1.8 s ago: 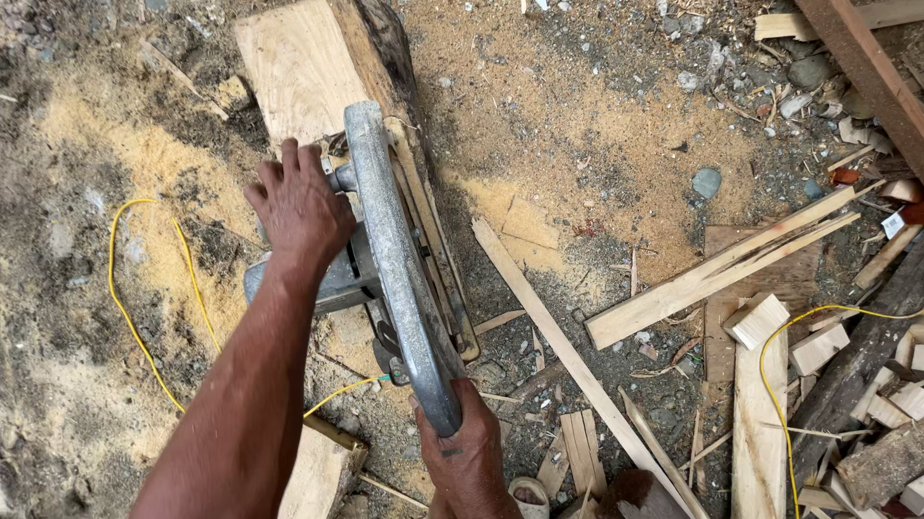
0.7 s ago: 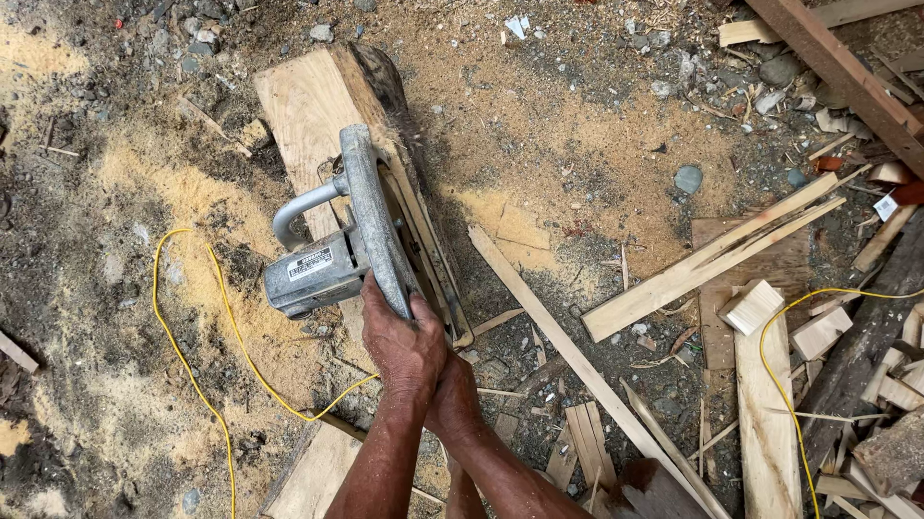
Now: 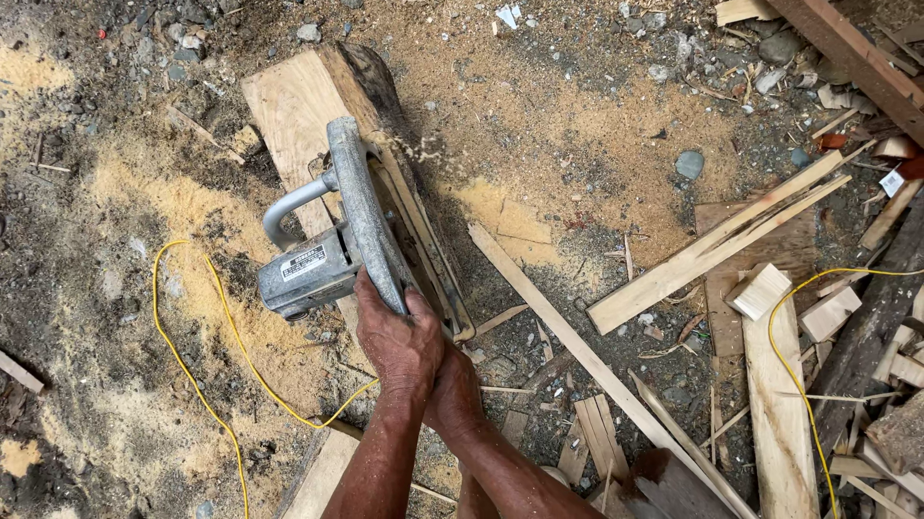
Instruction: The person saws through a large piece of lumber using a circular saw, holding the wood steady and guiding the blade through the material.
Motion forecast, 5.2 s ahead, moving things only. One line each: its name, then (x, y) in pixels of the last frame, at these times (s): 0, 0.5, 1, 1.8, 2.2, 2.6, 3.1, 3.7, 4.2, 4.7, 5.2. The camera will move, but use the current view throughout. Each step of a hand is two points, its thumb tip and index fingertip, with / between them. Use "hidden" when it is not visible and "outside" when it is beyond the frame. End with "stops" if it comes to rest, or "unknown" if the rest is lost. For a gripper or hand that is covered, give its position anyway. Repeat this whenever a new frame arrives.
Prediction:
gray metal circular saw with power cord: (358, 239) (367, 242) (369, 237) (368, 234) (366, 228) (364, 228) (349, 216) (364, 224) (370, 222) (370, 220) (371, 213)
left hand: (406, 296)/(363, 263) (409, 294)/(363, 263) (411, 288)/(366, 252) (410, 291)/(366, 254) (408, 290)/(366, 254) (409, 282)/(363, 243) (408, 276)/(356, 242) (414, 287)/(360, 247) (413, 282)/(367, 241) (412, 276)/(367, 237) (412, 271)/(361, 235)
right hand: (389, 377)/(412, 341) (391, 376)/(410, 341) (386, 361)/(409, 328) (383, 361)/(412, 319) (381, 360)/(405, 320) (382, 355)/(410, 319) (389, 353)/(420, 298) (390, 350)/(421, 305) (390, 349)/(419, 303) (385, 342)/(416, 304) (383, 345)/(413, 301)

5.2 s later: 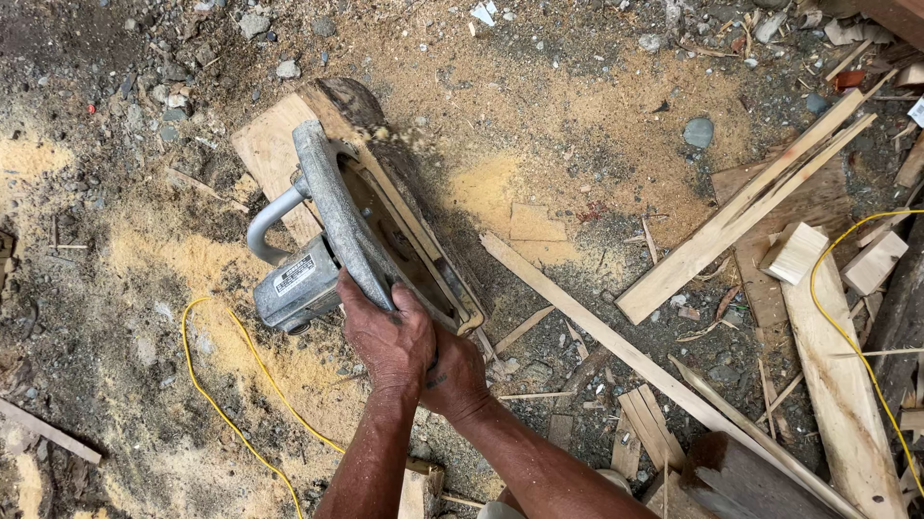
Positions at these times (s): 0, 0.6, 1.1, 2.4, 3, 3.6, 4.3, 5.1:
gray metal circular saw with power cord: (348, 241) (351, 238) (355, 231) (327, 218) (335, 225) (332, 219) (328, 215) (343, 203)
left hand: (396, 292)/(340, 264) (391, 290)/(350, 259) (388, 286)/(340, 259) (373, 276)/(332, 246) (373, 281)/(324, 257) (368, 276)/(317, 254) (363, 267)/(326, 240) (364, 257)/(320, 229)
right hand: (384, 368)/(409, 319) (383, 365)/(405, 320) (381, 358)/(404, 315) (375, 359)/(391, 329) (363, 324)/(380, 279) (359, 338)/(379, 282) (355, 331)/(381, 275) (355, 321)/(379, 263)

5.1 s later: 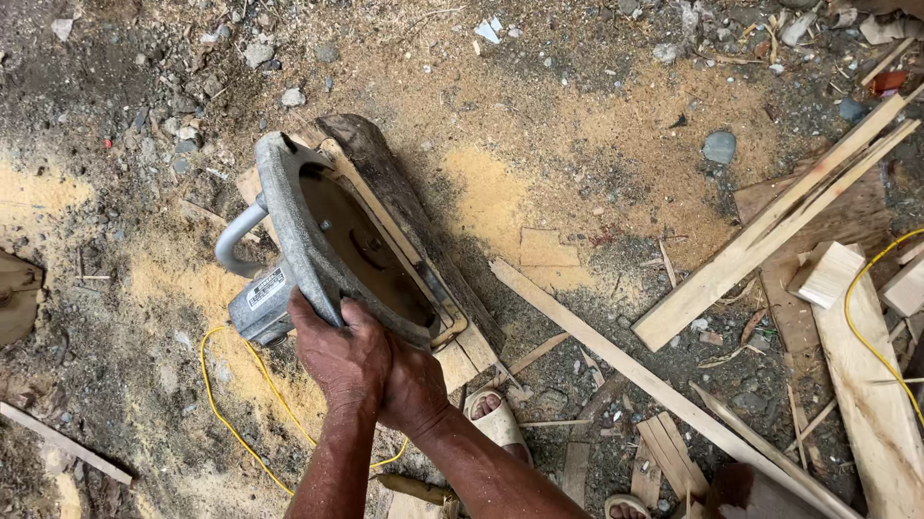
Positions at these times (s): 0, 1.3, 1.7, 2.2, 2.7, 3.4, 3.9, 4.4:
gray metal circular saw with power cord: (322, 251) (309, 247) (303, 240) (300, 238) (294, 238) (285, 232) (282, 222) (277, 208)
left hand: (344, 306)/(300, 278) (339, 296)/(295, 270) (336, 292)/(291, 267) (329, 282)/(283, 259) (324, 281)/(285, 257) (316, 273)/(274, 250) (312, 262)/(273, 238) (300, 246)/(264, 222)
right hand: (338, 370)/(361, 310) (333, 355)/(360, 293) (329, 360)/(357, 297) (327, 355)/(348, 299) (323, 351)/(344, 286) (309, 336)/(335, 270) (311, 341)/(331, 286) (302, 328)/(329, 271)

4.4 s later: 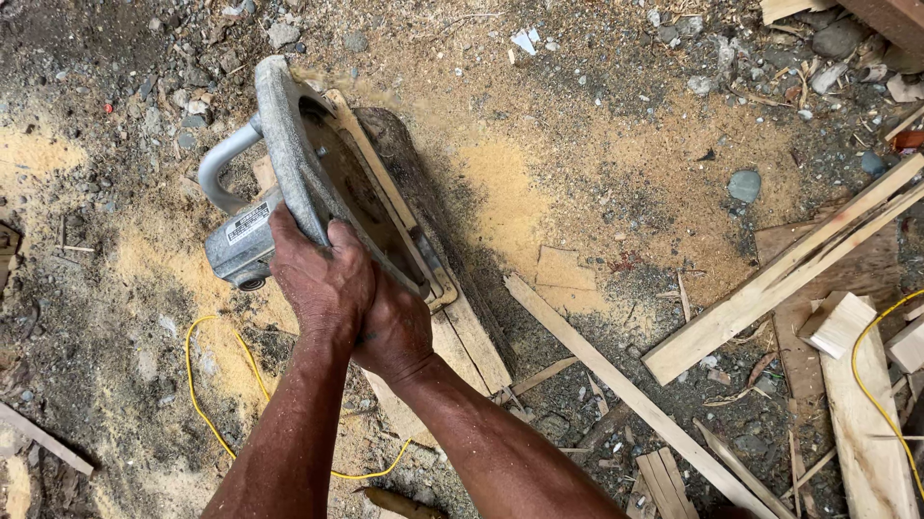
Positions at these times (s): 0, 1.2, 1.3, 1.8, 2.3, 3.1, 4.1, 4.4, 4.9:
gray metal circular saw with power cord: (308, 187) (308, 180) (307, 178) (300, 179) (298, 179) (296, 174) (300, 168) (303, 167) (294, 164)
left hand: (330, 229)/(293, 200) (330, 219)/(295, 194) (330, 220)/(294, 195) (325, 220)/(291, 191) (321, 215)/(288, 187) (322, 212)/(287, 182) (326, 205)/(292, 172) (328, 202)/(294, 170) (319, 196)/(284, 165)
right hand: (321, 316)/(354, 258) (319, 312)/(354, 249) (320, 310)/(354, 254) (316, 311)/(347, 252) (316, 306)/(349, 249) (316, 302)/(350, 242) (322, 297)/(353, 239) (321, 294)/(350, 241) (312, 284)/(346, 226)

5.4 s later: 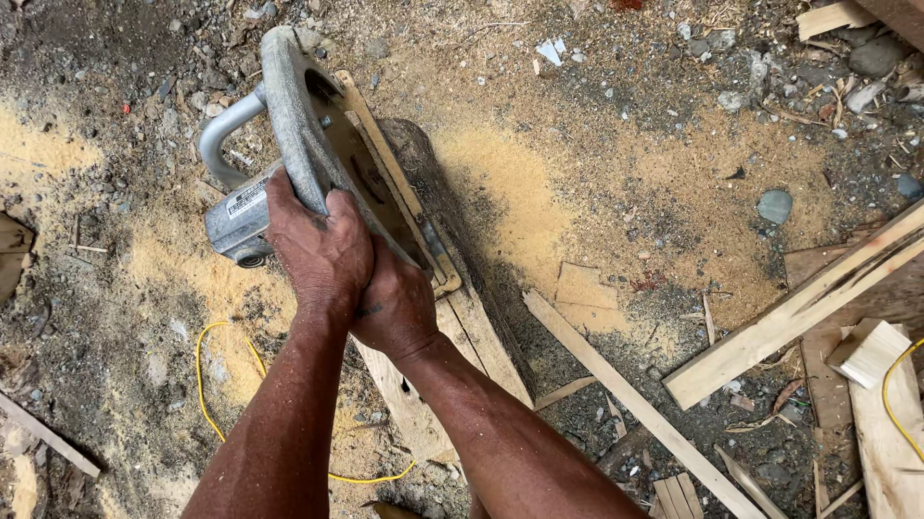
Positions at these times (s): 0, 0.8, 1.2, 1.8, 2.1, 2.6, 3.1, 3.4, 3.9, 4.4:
gray metal circular saw with power cord: (310, 163) (307, 156) (306, 156) (300, 151) (299, 147) (298, 140) (287, 138) (260, 154) (252, 164) (263, 157)
left hand: (331, 196)/(299, 160) (327, 191)/(297, 163) (324, 185)/(296, 160) (315, 173)/(289, 150) (312, 166)/(288, 146) (305, 153)/(280, 132) (291, 147)/(264, 128) (299, 121)/(264, 114) (311, 104)/(292, 115) (313, 99)/(308, 116)
right hand: (321, 290)/(359, 228) (321, 281)/(351, 241) (320, 276)/(349, 232) (310, 267)/(345, 222) (308, 255)/(340, 217) (302, 244)/(333, 209) (296, 234)/(330, 179) (298, 212)/(308, 190) (303, 186)/(311, 176) (318, 214)/(340, 217)

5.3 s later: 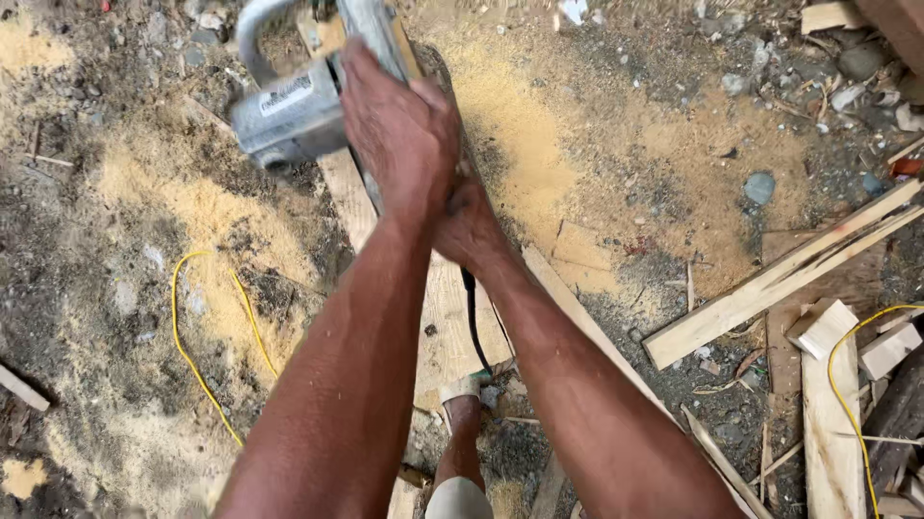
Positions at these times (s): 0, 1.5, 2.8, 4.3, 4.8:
gray metal circular saw with power cord: (339, 101) hidden (504, 348) outside outside
right hand: (408, 206)/(418, 205) outside (554, 477)/(557, 432) outside outside

